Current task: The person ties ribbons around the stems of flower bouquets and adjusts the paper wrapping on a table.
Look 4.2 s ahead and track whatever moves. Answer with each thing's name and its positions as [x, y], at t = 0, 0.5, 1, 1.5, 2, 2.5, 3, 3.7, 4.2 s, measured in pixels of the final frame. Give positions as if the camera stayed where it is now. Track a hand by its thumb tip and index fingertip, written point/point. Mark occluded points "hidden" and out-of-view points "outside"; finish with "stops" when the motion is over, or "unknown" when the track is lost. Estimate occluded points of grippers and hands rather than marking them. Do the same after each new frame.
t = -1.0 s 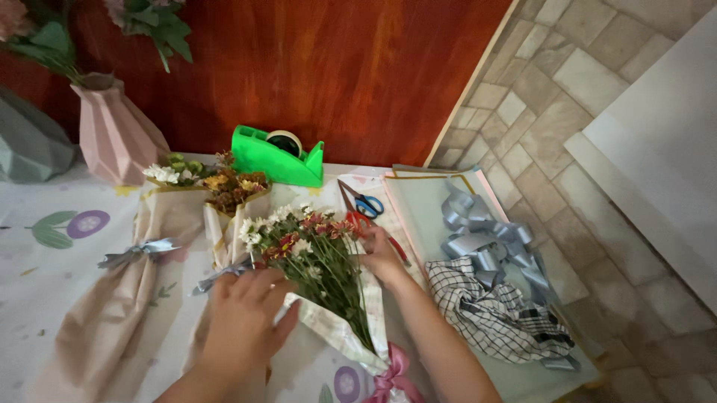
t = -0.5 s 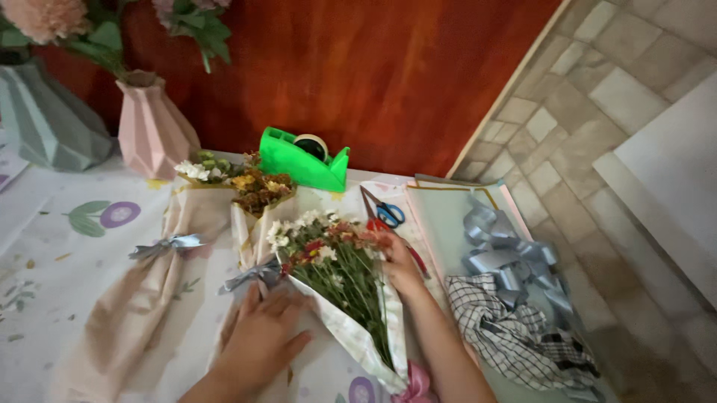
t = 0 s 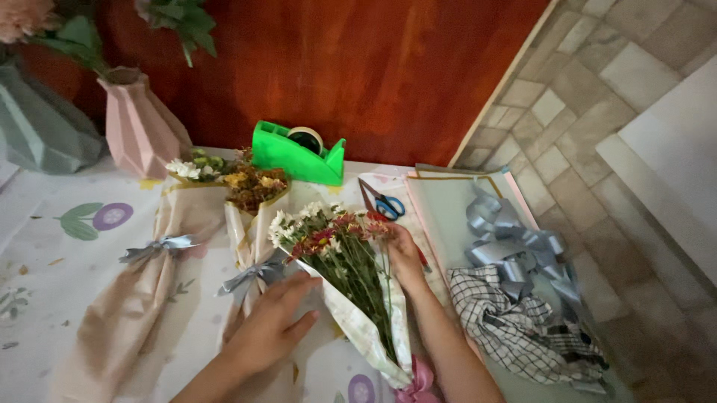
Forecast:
white-wrapped bouquet with pink ribbon: [356, 291] [356, 287] [363, 284] [361, 275] stops
beige-wrapped bouquet of orange-brown flowers: [255, 264] [255, 264] [263, 280] [269, 279] [266, 277] [265, 276] [262, 277] [264, 277] [254, 276]
left hand: [315, 313]/[319, 281] [246, 282]/[203, 284] [257, 300]/[244, 305] [273, 297]/[245, 256] [269, 300]/[246, 256] [268, 298]/[246, 257] [266, 298]/[248, 256] [266, 296]/[250, 257] [293, 312]/[301, 285]
right hand: [387, 243]/[386, 224] [385, 237]/[388, 230] [378, 262]/[389, 227] [378, 248]/[397, 217] [387, 236]/[398, 218] [389, 250]/[383, 238] [349, 343]/[338, 316] [359, 354]/[354, 349] [294, 300]/[297, 292]

